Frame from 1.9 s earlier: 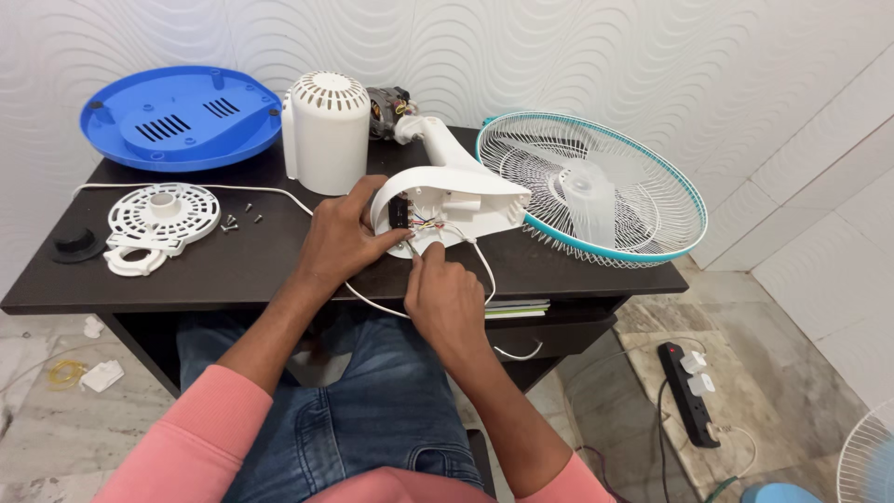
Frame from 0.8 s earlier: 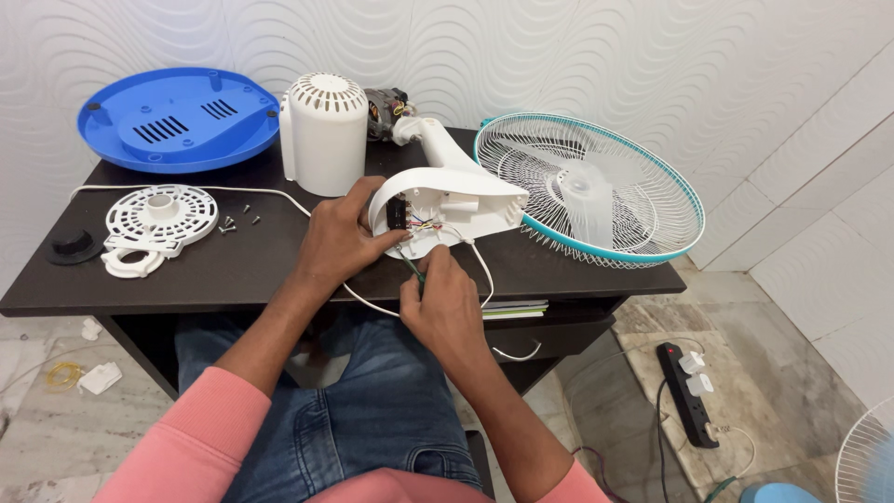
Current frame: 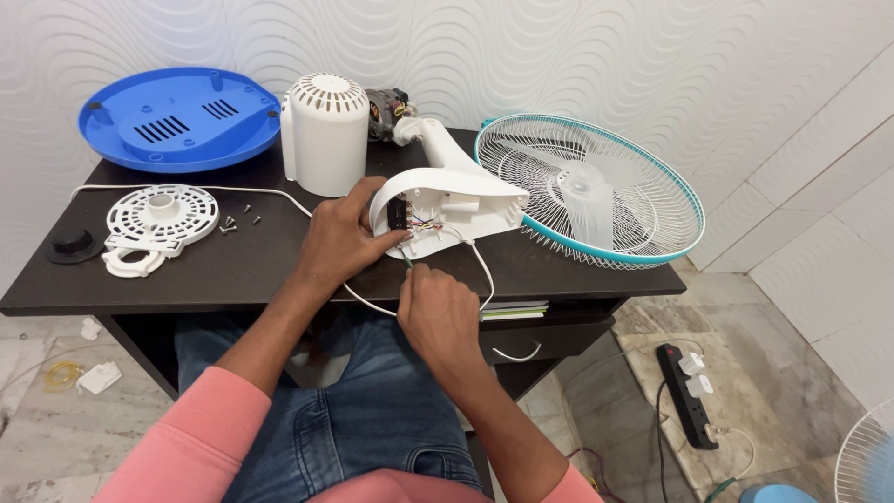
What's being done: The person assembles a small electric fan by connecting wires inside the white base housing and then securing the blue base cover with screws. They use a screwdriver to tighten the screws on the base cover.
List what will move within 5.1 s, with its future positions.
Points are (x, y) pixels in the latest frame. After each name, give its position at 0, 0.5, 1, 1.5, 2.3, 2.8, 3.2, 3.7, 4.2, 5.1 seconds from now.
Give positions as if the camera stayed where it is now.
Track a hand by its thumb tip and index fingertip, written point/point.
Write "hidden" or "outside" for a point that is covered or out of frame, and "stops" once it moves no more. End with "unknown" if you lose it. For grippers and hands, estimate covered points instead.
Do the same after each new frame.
right hand: (408, 274)/(418, 288) (414, 275)/(422, 272) (410, 266)/(420, 282) (409, 275)/(423, 269) (405, 264)/(417, 272) (410, 280)/(420, 278) (405, 277)/(413, 277) (410, 270)/(408, 270) (411, 275)/(418, 265) (408, 283)/(423, 264)

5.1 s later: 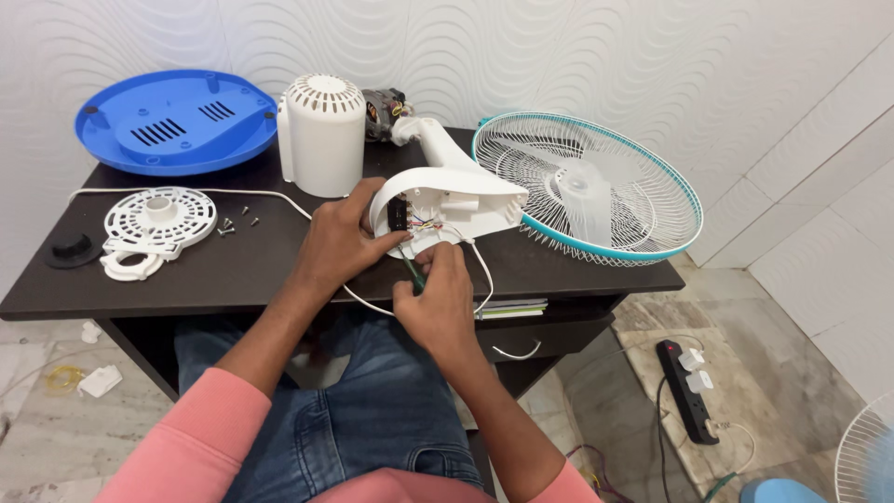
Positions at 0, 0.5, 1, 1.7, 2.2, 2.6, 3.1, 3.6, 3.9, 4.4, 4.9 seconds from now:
left hand: (408, 236)/(387, 187) (407, 237)/(385, 187) (407, 236)/(380, 190) (407, 236)/(376, 198) (407, 236)/(376, 197) (408, 236)/(375, 197) (406, 237)/(373, 199) (405, 235)/(374, 201) (406, 236)/(373, 203) stops
right hand: (409, 282)/(424, 263) (408, 278)/(412, 271) (413, 266)/(415, 263) (416, 265)/(419, 252) (415, 280)/(424, 266) (408, 268)/(423, 279) (412, 284)/(432, 279) (409, 272)/(426, 294) (412, 271)/(435, 285) (413, 282)/(428, 290) (413, 272)/(428, 293)

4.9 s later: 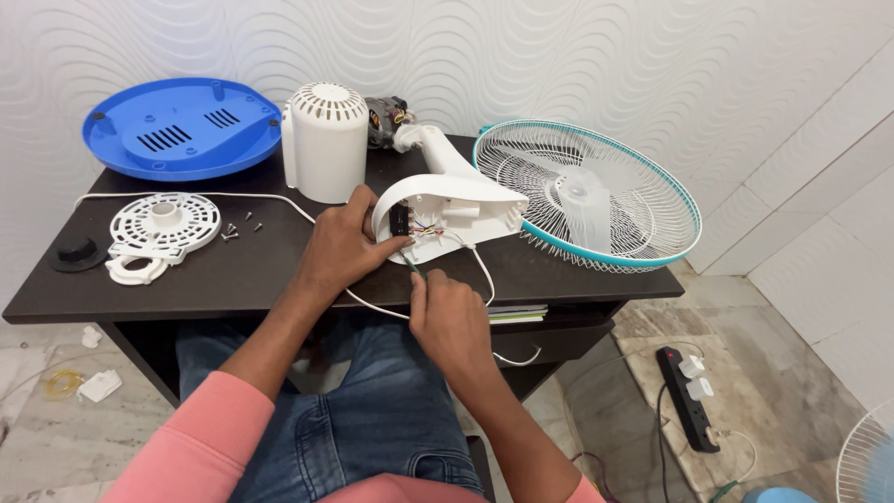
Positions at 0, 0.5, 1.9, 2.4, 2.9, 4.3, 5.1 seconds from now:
green-handled screwdriver: (415, 271) (417, 273) (412, 271) (411, 269) (414, 268) (476, 252) (513, 212)
left hand: (407, 241)/(373, 213) (408, 241)/(373, 214) (408, 240)/(374, 213) (408, 241)/(370, 218) (407, 240)/(369, 217) (401, 232)/(364, 205) (397, 216)/(365, 202)
right hand: (414, 276)/(429, 297) (417, 282)/(431, 298) (409, 281)/(425, 284) (410, 273)/(424, 276) (413, 277)/(427, 279) (461, 237)/(461, 244) (476, 214)/(500, 214)

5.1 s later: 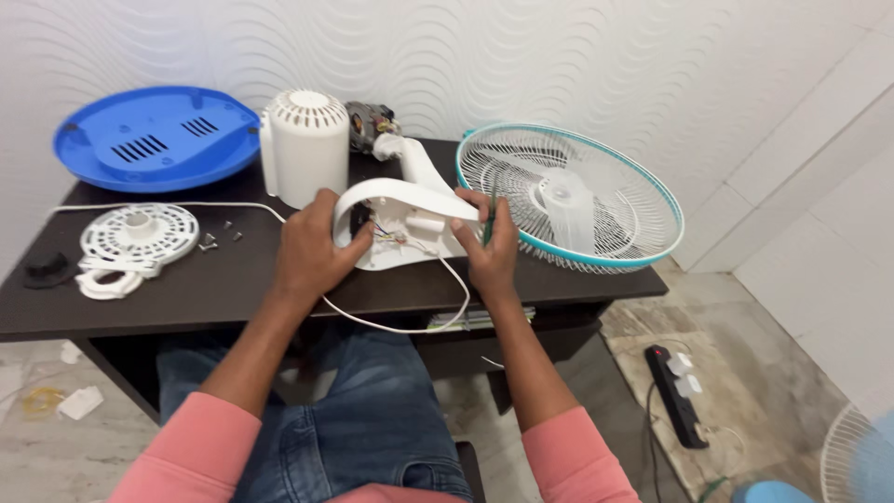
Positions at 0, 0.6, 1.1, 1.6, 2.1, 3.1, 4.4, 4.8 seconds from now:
green-handled screwdriver: (490, 219) (490, 218) hidden hidden hidden (438, 244) (438, 238) (440, 245)
left hand: (373, 225)/(340, 211) (374, 225)/(338, 179) (401, 254)/(403, 237) (426, 229)/(407, 209) (411, 216)/(404, 213) (412, 219)/(405, 208) (415, 224)/(409, 218) (415, 223)/(409, 214)
right hand: (454, 222)/(477, 221) (456, 228)/(470, 201) (485, 207)/(480, 212) (478, 205)/(474, 209) (476, 206)/(471, 209) (424, 231)/(428, 227) (426, 225)/(425, 234) (428, 233)/(434, 239)

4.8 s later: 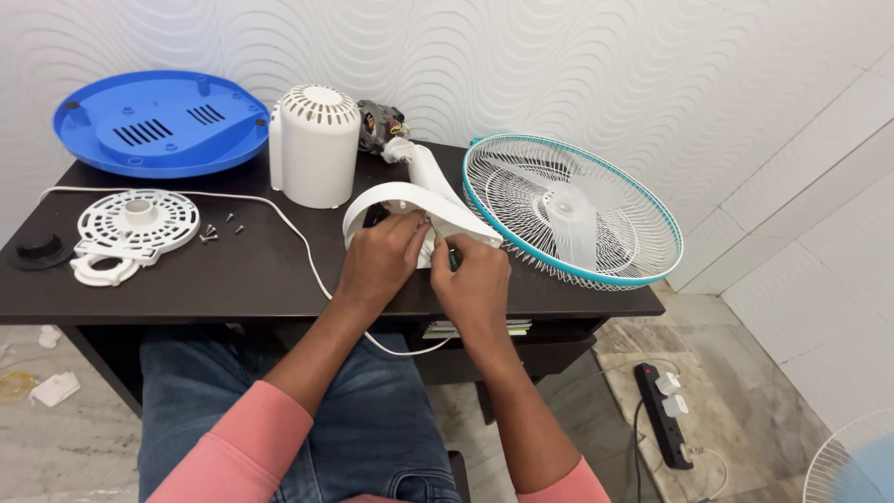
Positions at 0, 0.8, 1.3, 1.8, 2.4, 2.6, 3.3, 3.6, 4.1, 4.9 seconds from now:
green-handled screwdriver: (450, 253) (447, 246) (437, 241) (436, 233) (435, 238) (445, 242) (436, 236) (443, 241) (435, 239) (434, 236)
right hand: (439, 241)/(444, 246) (438, 233)/(441, 246) (439, 232)/(430, 256) (435, 236)/(440, 255) (437, 235)/(425, 257) (437, 233)/(436, 244) (434, 240)/(442, 254) (436, 236)/(440, 244) (435, 236)/(427, 251) (438, 236)/(427, 245)

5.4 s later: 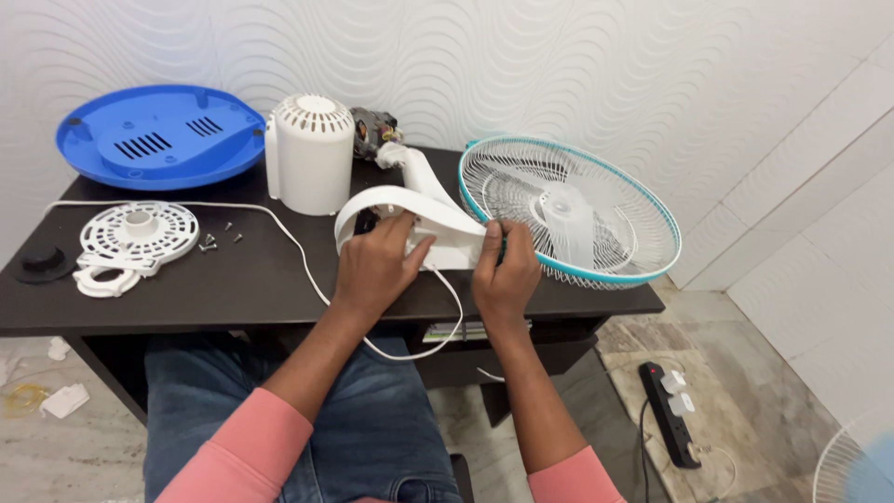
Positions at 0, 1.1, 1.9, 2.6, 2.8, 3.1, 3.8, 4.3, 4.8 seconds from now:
green-handled screwdriver: hidden (462, 275) (498, 268) (516, 258) (509, 255) (504, 256) (501, 251) (504, 249) (508, 250)
white power cord: (326, 300) (342, 361) (374, 319) (376, 283) (371, 283) (366, 278) (321, 256) (274, 217) (288, 219)
left hand: (429, 239)/(413, 211) (384, 265)/(384, 253) (367, 328)/(359, 318) (373, 279)/(349, 269) (364, 286)/(341, 279) (360, 279)/(339, 264) (332, 257)/(321, 256) (330, 243)/(323, 239) (341, 256)/(342, 241)
right hand: (492, 223)/(494, 226) (436, 293)/(454, 291) (473, 265)/(483, 271) (500, 254)/(502, 266) (495, 252)/(498, 265) (489, 251)/(500, 245) (490, 250)/(496, 246) (487, 257)/(486, 248) (488, 249)/(489, 246)

